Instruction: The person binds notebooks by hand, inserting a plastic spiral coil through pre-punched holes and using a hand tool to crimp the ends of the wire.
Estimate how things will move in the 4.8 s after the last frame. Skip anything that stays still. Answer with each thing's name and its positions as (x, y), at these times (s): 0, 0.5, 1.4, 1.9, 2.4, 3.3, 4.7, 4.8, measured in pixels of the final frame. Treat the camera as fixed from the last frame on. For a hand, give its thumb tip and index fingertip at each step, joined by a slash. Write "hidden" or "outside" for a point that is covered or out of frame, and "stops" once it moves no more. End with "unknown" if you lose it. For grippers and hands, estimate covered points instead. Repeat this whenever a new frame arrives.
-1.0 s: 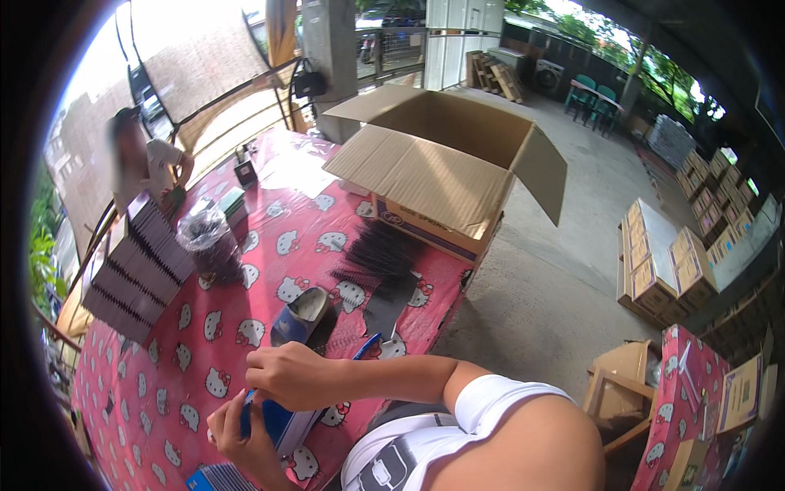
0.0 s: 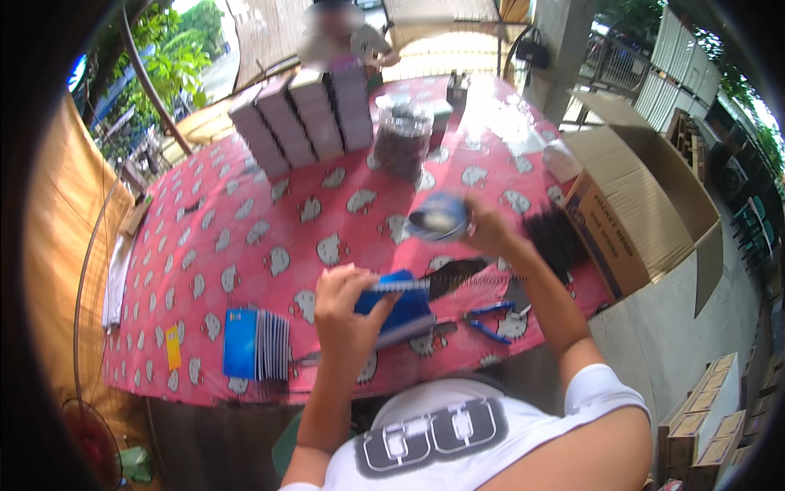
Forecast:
blue pocket notebook: (392, 298) (390, 290) (391, 301) (374, 290) (383, 289) (237, 344) stops
blue pocket notebook: (405, 317) (405, 317) (405, 317) (405, 317) (405, 317) (405, 317) (369, 289) (389, 307)
blue and grey slipper: (438, 218) (426, 213) (396, 222) (447, 238) stops
blue-handled pliers: (488, 322) (488, 322) (488, 322) (480, 324) (440, 337) (464, 325) (473, 329) (473, 329)
black spiral coil: (451, 281) (417, 272) (399, 285) (401, 289) (403, 286) (253, 345) stops
left hand: (390, 292)/(374, 276) (379, 284)/(358, 265) (335, 285)/(338, 276) (395, 325)/(385, 320) (399, 321)/(389, 317) (219, 361)/(217, 361) (362, 282)/(367, 254) (363, 291)/(373, 275)
right hand: (456, 237)/(456, 209) (442, 234)/(430, 204) (430, 234)/(422, 213) (480, 337)/(488, 302) (446, 349)/(439, 315) (471, 326)/(480, 300) (466, 257)/(466, 245) (445, 275)/(444, 261)

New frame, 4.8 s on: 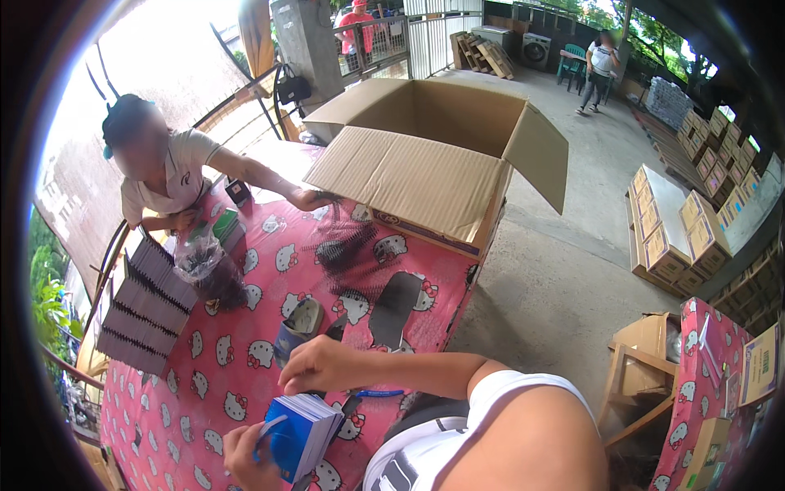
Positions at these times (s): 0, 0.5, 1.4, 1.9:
blue pocket notebook: (282, 439) (249, 452) (242, 459) (243, 460)
blue and grey slipper: (298, 329) (298, 329) (298, 329) (270, 330)
black spiral coil: hidden (286, 392) (273, 419) (286, 409)
left hand: (260, 439)/(254, 425) (255, 427)/(246, 423) (269, 432)/(254, 428) (278, 431)/(257, 432)
right hand: (293, 390)/(283, 379) (280, 406)/(263, 400) (272, 423)/(263, 409) (295, 334)/(287, 317)

